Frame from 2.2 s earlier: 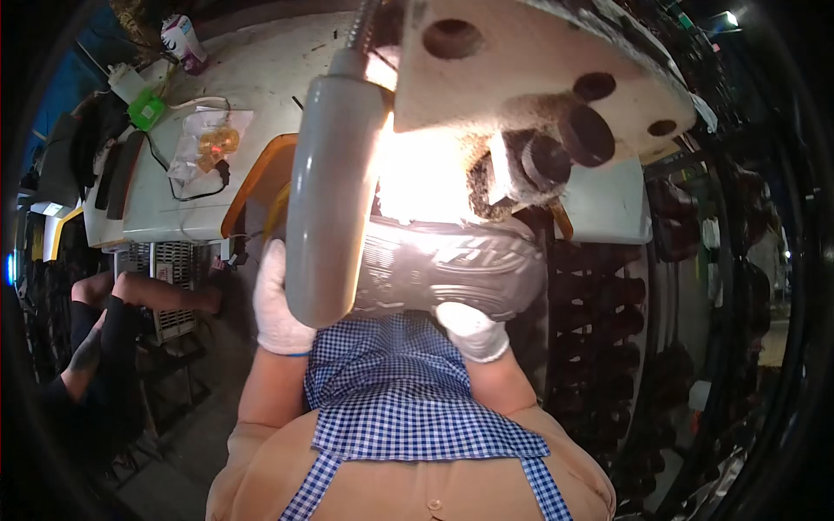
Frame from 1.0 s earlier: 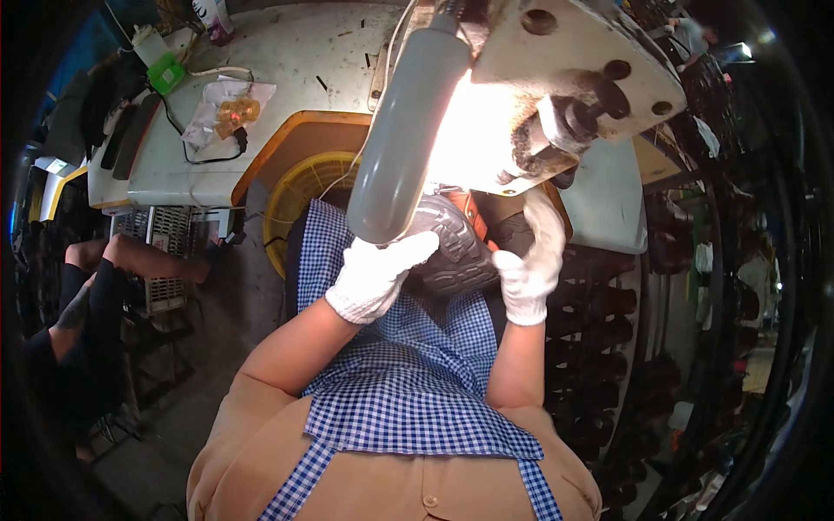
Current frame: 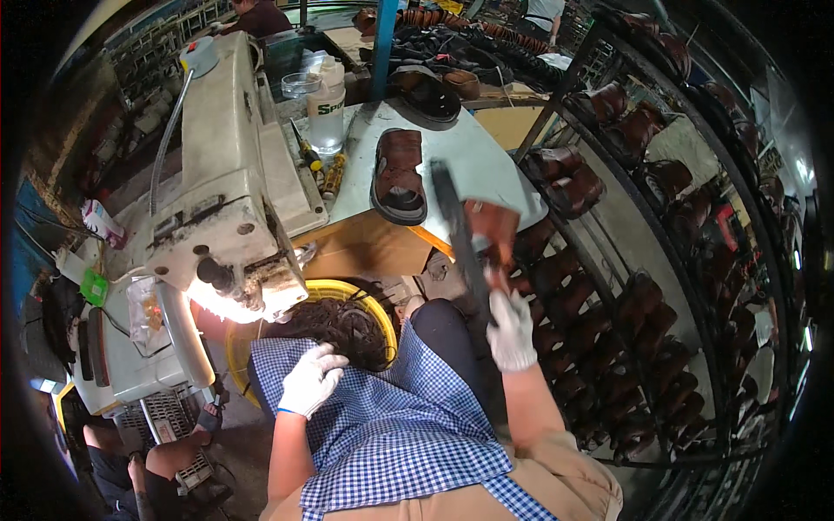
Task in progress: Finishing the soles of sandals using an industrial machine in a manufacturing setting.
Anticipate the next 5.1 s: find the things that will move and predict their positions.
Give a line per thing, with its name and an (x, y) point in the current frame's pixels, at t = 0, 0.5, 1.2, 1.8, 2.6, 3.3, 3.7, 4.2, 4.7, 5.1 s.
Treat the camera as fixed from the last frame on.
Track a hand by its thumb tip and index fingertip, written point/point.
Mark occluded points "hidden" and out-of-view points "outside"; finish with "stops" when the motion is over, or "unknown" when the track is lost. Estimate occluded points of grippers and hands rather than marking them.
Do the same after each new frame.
brown leather sandal with black sole: (472, 241) (448, 168) (624, 254) (617, 261) stops
brown leather sandal with black sole: (399, 175) (409, 172) (599, 230) stops
brown cross-strap sandal with black sole: hidden hidden (641, 303) (641, 303) (605, 300) (409, 268) (374, 370) (358, 360) (377, 320) (321, 342)
brown cross-strap sandal with black sole: hidden hidden (655, 332) (659, 325) (646, 299) (452, 210) stops
left hand: (341, 375)/(342, 360) (349, 399)/(351, 385) (359, 381)/(363, 368) (354, 382)/(359, 370) (369, 392)/(372, 379) (348, 388)/(350, 365) (305, 368)/(310, 349) (316, 406)/(321, 349) (346, 377)/(334, 312) (293, 366)/(278, 327)
right hand: (488, 300)/(485, 291) (419, 200)/(432, 204) (592, 264)/(596, 270) (628, 324)/(649, 320) (602, 326)/(617, 324) (446, 293)/(448, 270) (434, 383)/(430, 361) (458, 357)/(426, 325) (475, 325)/(446, 288) (413, 346)/(396, 302)

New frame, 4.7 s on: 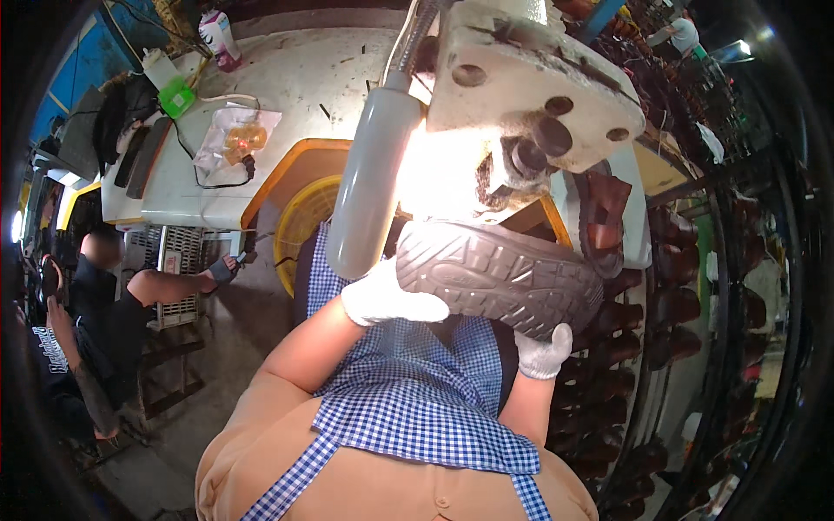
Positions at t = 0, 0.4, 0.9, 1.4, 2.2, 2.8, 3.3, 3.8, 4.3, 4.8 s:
brown cross-strap sandal with black sole: (498, 276) (436, 269) (391, 272) (411, 287) (454, 263) (465, 264) (435, 263) (395, 260) (432, 263) (491, 293)
left hand: (440, 318)/(450, 242) (389, 277)/(391, 228) (262, 254)/(291, 222) (391, 254)/(398, 228) (415, 257)/(402, 214) (350, 243)/(346, 218) (286, 194)/(310, 177) (277, 234)/(286, 215) (421, 272)/(411, 226) (395, 264)/(429, 238)
right hand: (567, 330)/(553, 279) (508, 318)/(511, 267) (421, 298)/(420, 243) (420, 274)/(432, 225) (462, 238)/(442, 221) (579, 263)/(549, 202) (426, 295)/(432, 245) (413, 278)/(402, 236) (456, 274)/(491, 205) (582, 320)/(581, 291)

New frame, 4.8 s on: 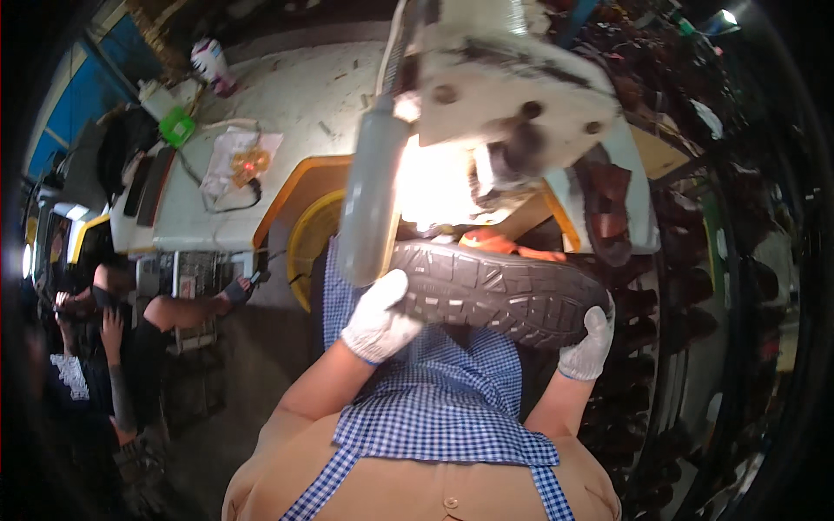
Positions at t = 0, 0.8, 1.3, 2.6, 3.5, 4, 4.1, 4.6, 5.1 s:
brown cross-strap sandal with black sole: (495, 292) (559, 168) stops
brown cross-strap sandal with black sole: (603, 204) (608, 194) (569, 327) (475, 271) (383, 285) (427, 285) (429, 285) (407, 272) (454, 271)
left hand: (399, 272)/(431, 243) (387, 291)/(391, 278) (443, 305)/(460, 271) (385, 270)/(402, 241) (253, 297)/(290, 258) (398, 261)/(402, 238) (397, 265)/(398, 242) (410, 261)/(406, 224) (378, 257)/(386, 230)
right hand: (589, 311)/(587, 282) (591, 254)/(612, 230) (638, 345)/(640, 312) (519, 313)/(545, 254) (413, 319)/(391, 260) (460, 288)/(479, 251) (457, 297)/(466, 267) (445, 271)/(442, 220) (604, 288)/(538, 216)

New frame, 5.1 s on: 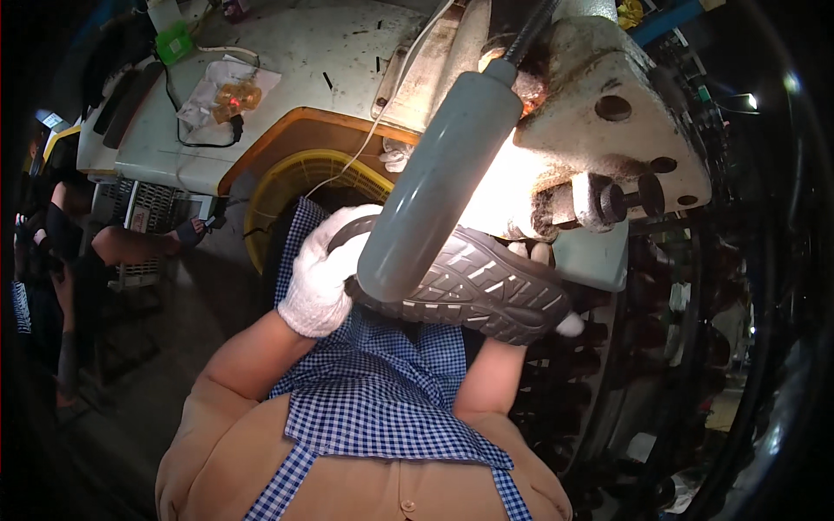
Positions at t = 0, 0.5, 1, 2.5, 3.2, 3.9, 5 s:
brown cross-strap sandal with black sole: (551, 232) (551, 232) (551, 232) (551, 232) (603, 289) (628, 413) (631, 410)
brown cross-strap sandal with black sole: (459, 280) (407, 261) (417, 272) (639, 259) (615, 298) (638, 447) (621, 442)
left hand: (369, 240)/(383, 211) (280, 207)/(303, 190) (378, 269)/(390, 202) (385, 294)/(391, 279) (361, 275)/(366, 263) (421, 293)/(424, 282) (392, 300)/(396, 290)
right hand: (580, 322)/(536, 236) (407, 300)/(440, 244) (402, 288)/(405, 245) (574, 276)/(569, 274) (543, 307)/(549, 309) (600, 432)/(596, 441) (655, 268)/(656, 271)

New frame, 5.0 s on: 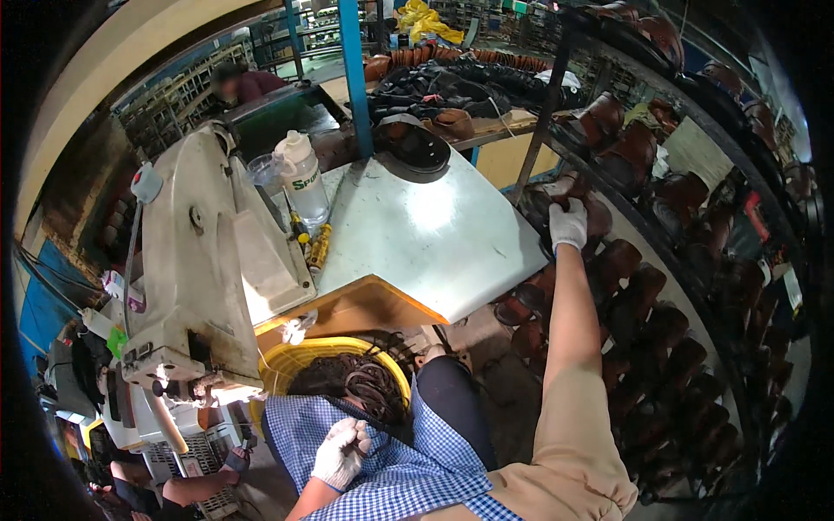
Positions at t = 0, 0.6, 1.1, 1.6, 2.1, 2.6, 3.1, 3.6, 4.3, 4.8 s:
brown strapped sandal with black sole: (545, 208) (390, 267) (365, 427) (348, 428) (362, 391) (295, 415) (292, 425) (298, 436) (312, 401) (318, 397)
brown strapped sandal with black sole: (586, 221) (449, 247) (428, 262) stops
left hand: (351, 431)/(350, 422) (343, 432)/(345, 421) (290, 426)/(306, 407) (313, 472)/(317, 418) (318, 446)/(309, 384) (243, 453)/(247, 401) (225, 439)/(236, 416) (267, 417)/(271, 397) (290, 409)/(263, 377) (250, 416)/(241, 397)
right hand: (558, 202)/(566, 200) (426, 288)/(420, 267) (414, 423)/(409, 397) (434, 434)/(417, 391) (453, 399)/(438, 353) (361, 424)/(348, 392) (305, 437)/(289, 385) (304, 423)/(308, 383) (307, 400)/(294, 371) (422, 352)/(375, 318)

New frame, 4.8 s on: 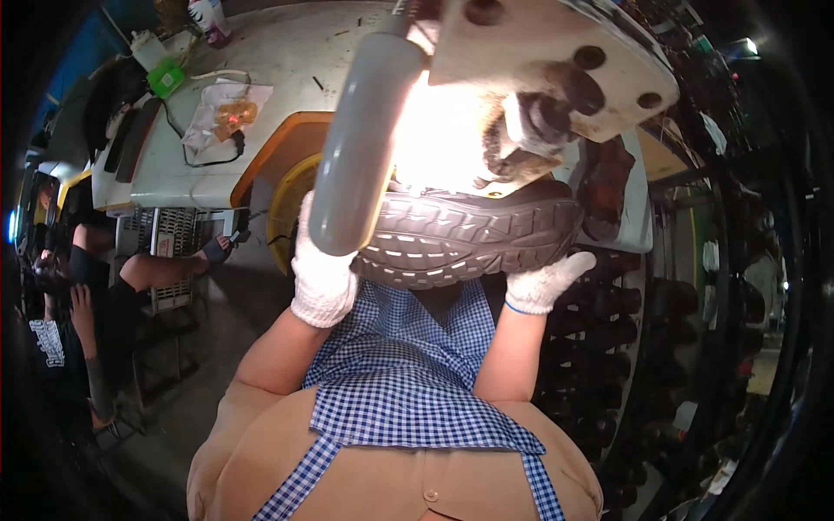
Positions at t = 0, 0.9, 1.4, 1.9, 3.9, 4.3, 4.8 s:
brown strapped sandal with black sole: (459, 237) (374, 230) (438, 245) (488, 249) (568, 165) stops
brown strapped sandal with black sole: (605, 189) (605, 189) (605, 189) (605, 189) (461, 289) (506, 253) (441, 251)
left hand: (351, 217)/(345, 187) (258, 196)/(271, 177) (433, 257)/(428, 196) (416, 244)/(425, 207) (410, 318)/(423, 241) (440, 296)/(473, 220) (332, 233)/(367, 187)
right hand: (593, 260)/(560, 198) (375, 269)/(388, 210) (431, 266)/(436, 211) (559, 272)/(561, 254) (544, 320)/(541, 266) (565, 301)/(571, 248) (491, 289)/(509, 229)

